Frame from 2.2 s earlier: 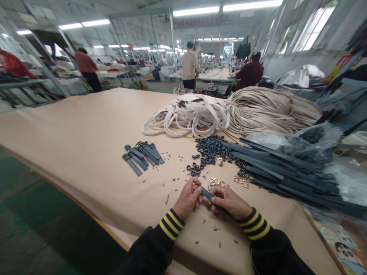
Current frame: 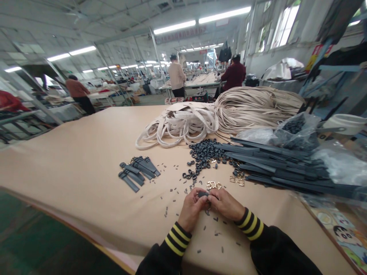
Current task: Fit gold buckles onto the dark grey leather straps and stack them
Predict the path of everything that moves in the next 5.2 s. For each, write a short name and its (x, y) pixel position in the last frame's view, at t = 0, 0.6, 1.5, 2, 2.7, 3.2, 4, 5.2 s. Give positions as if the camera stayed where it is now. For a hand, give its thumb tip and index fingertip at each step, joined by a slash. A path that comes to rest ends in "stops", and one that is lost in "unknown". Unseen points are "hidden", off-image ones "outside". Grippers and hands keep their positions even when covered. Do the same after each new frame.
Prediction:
dark grey leather strap: (207, 196) (208, 196) (215, 189) (214, 192) (210, 191) (209, 197) (202, 193) (205, 201)
gold buckle: hidden hidden (209, 190) (209, 197) (212, 197) (198, 190) (205, 197) (205, 199)
left hand: (207, 196)/(204, 194) (204, 191)/(205, 197) (206, 194)/(210, 192) (208, 204)/(213, 194) (211, 198)/(211, 199) (196, 186)/(196, 189) (205, 195)/(206, 193) (205, 200)/(204, 196)
right hand: (208, 197)/(212, 205) (209, 196)/(211, 202) (209, 192)/(210, 196) (210, 197)/(206, 192) (211, 191)/(207, 191) (210, 197)/(208, 197) (208, 197)/(207, 199) (206, 201)/(211, 203)

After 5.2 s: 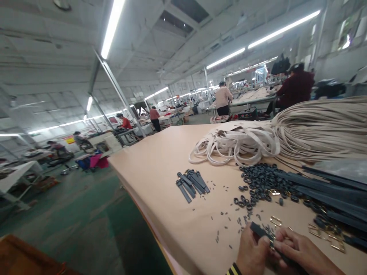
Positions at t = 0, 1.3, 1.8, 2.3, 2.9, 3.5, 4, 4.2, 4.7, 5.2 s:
dark grey leather strap: (270, 241) (277, 263) (282, 257) (285, 251) (290, 241) (277, 232) (285, 233) (289, 235) (289, 233) (289, 251)
gold buckle: (271, 238) hidden (268, 250) (263, 238) (259, 229) (258, 226) (258, 229) (260, 229) (259, 234) (261, 236)
dark grey keeper loop: hidden hidden hidden hidden (273, 195) (275, 231) (271, 234) (271, 234) (269, 236) (280, 246)
left hand: (270, 239)/(267, 234) (271, 255)/(269, 251) (268, 243)/(261, 245) (275, 245)/(269, 247) (270, 232)/(266, 239) (266, 226)/(262, 233) (269, 231)/(265, 238) (269, 231)/(266, 238) (275, 239)/(271, 242) (274, 242)/(269, 245)
right hand: (272, 242)/(279, 249) (272, 251)/(282, 264) (273, 256)/(275, 265) (277, 257)/(279, 261) (275, 195)/(279, 199) (279, 237)/(286, 242) (277, 238)/(282, 244) (275, 238)/(278, 239) (276, 243)/(271, 243) (293, 256)/(302, 272)

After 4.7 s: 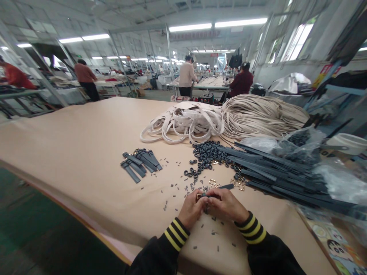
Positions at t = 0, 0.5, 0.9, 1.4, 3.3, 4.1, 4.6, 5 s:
dark grey leather strap: (218, 190) (216, 202) (215, 204) (210, 203) hidden (159, 158) stops
dark grey leather strap: hidden hidden hidden hidden hidden (210, 197) (221, 212) (220, 216)
dark grey keeper loop: (205, 196) (212, 201) (212, 203) hidden hidden hidden hidden hidden
left hand: (209, 197)/(206, 200) (208, 199)/(205, 202) (211, 201)/(207, 204) (209, 204)/(208, 207) unknown
right hand: (209, 199)/(206, 200) (218, 205)/(221, 212) (216, 204)/(218, 211) (211, 204)/(215, 213) (285, 190)/(283, 187) (210, 197)/(209, 200) (211, 200)/(209, 202) (211, 205)/(208, 206)

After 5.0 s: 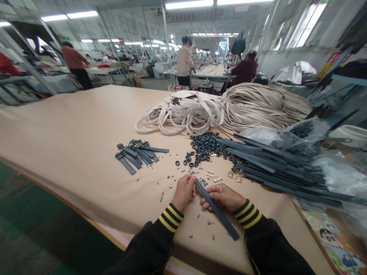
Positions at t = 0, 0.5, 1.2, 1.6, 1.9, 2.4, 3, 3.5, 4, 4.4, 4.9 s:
dark grey leather strap: (216, 208) (216, 201) (209, 190) (207, 189) (208, 190) (209, 185) (206, 189) (206, 188) (221, 174) (220, 176) (213, 183)
dark grey keeper loop: (193, 177) (203, 187) (206, 187) (203, 187) (205, 187) hidden hidden hidden hidden hidden hidden
dark grey keeper loop: (177, 163) (177, 163) (177, 163) (177, 161) (178, 168) (196, 178) (201, 186) (205, 185) hidden hidden hidden
left hand: (196, 176)/(195, 183) (199, 181)/(199, 182) (193, 183)/(197, 183) (178, 163)/(179, 164) (178, 167)/(178, 169) (194, 177)/(194, 180) (203, 187)/(202, 188) (203, 181)/(202, 186) (210, 176)/(213, 175) (210, 177)/(209, 179) (207, 173)/(206, 172)
right hand: (207, 197)/(204, 198) (204, 191)/(206, 192) (206, 190)/(209, 194) (204, 190)/(207, 196) (205, 191)/(207, 195) (206, 184)/(207, 191) (205, 189)/(209, 197) (208, 189)/(208, 193) (222, 177)/(221, 179) (221, 177)/(219, 180) (213, 183)/(208, 185)

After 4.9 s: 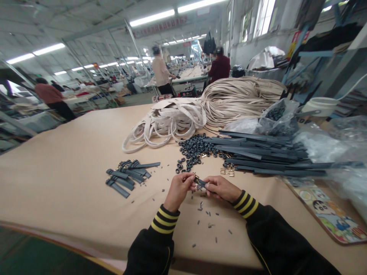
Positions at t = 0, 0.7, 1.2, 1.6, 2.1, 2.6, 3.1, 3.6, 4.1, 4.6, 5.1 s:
dark grey leather strap: (205, 186) (203, 190) (198, 189) (196, 189) (196, 190) (205, 197) (197, 190) (196, 198) (199, 202) (201, 203) (200, 193)
gold buckle: (196, 180) (198, 189) (201, 191) (199, 190) (200, 192) (201, 193) (201, 191) (200, 199) (192, 200) (187, 198) (182, 190)
left hand: (197, 177)/(197, 177) (196, 185)/(197, 184) (203, 188)/(202, 192) (199, 188)/(201, 192) (200, 191)/(201, 193) (200, 190)/(199, 191) (198, 192)/(201, 189) (199, 195)/(198, 198) (192, 203)/(192, 201) (190, 201)/(188, 197) (187, 190)/(188, 195)
right hand: (205, 186)/(202, 188) (205, 192)/(201, 195) (201, 189)/(201, 186) (202, 191)/(201, 192) (203, 192)/(204, 193) (202, 193)/(204, 194) (200, 191)/(206, 193) (199, 199)/(204, 200) (199, 199)/(202, 204) (195, 197)/(199, 201) (185, 175)/(184, 176)

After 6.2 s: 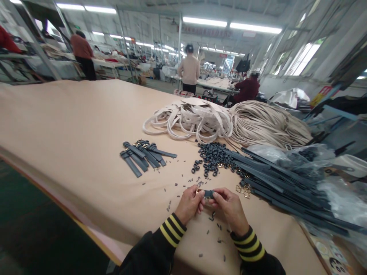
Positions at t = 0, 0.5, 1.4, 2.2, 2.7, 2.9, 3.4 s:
dark grey leather strap: (211, 195) (208, 196) (215, 204) (213, 206) (209, 200) (194, 187) (143, 151)
gold buckle: (199, 190) (200, 191) (200, 196) (204, 199) hidden hidden hidden
dark grey keeper loop: (211, 194) (207, 195) (211, 202) (211, 204) (208, 198) (181, 171) hidden
left hand: (206, 191)/(202, 197) (207, 192)/(203, 199) (209, 195)/(204, 202) (211, 198)/(207, 206) (208, 192)/(204, 198) (179, 166)/(176, 171) (137, 135)/(129, 141)
right hand: (214, 193)/(213, 193) (209, 195)/(208, 195) (216, 205)/(219, 216) (215, 205)/(217, 218) (210, 200)/(209, 212) (211, 203)/(212, 215) (210, 202)/(208, 208)

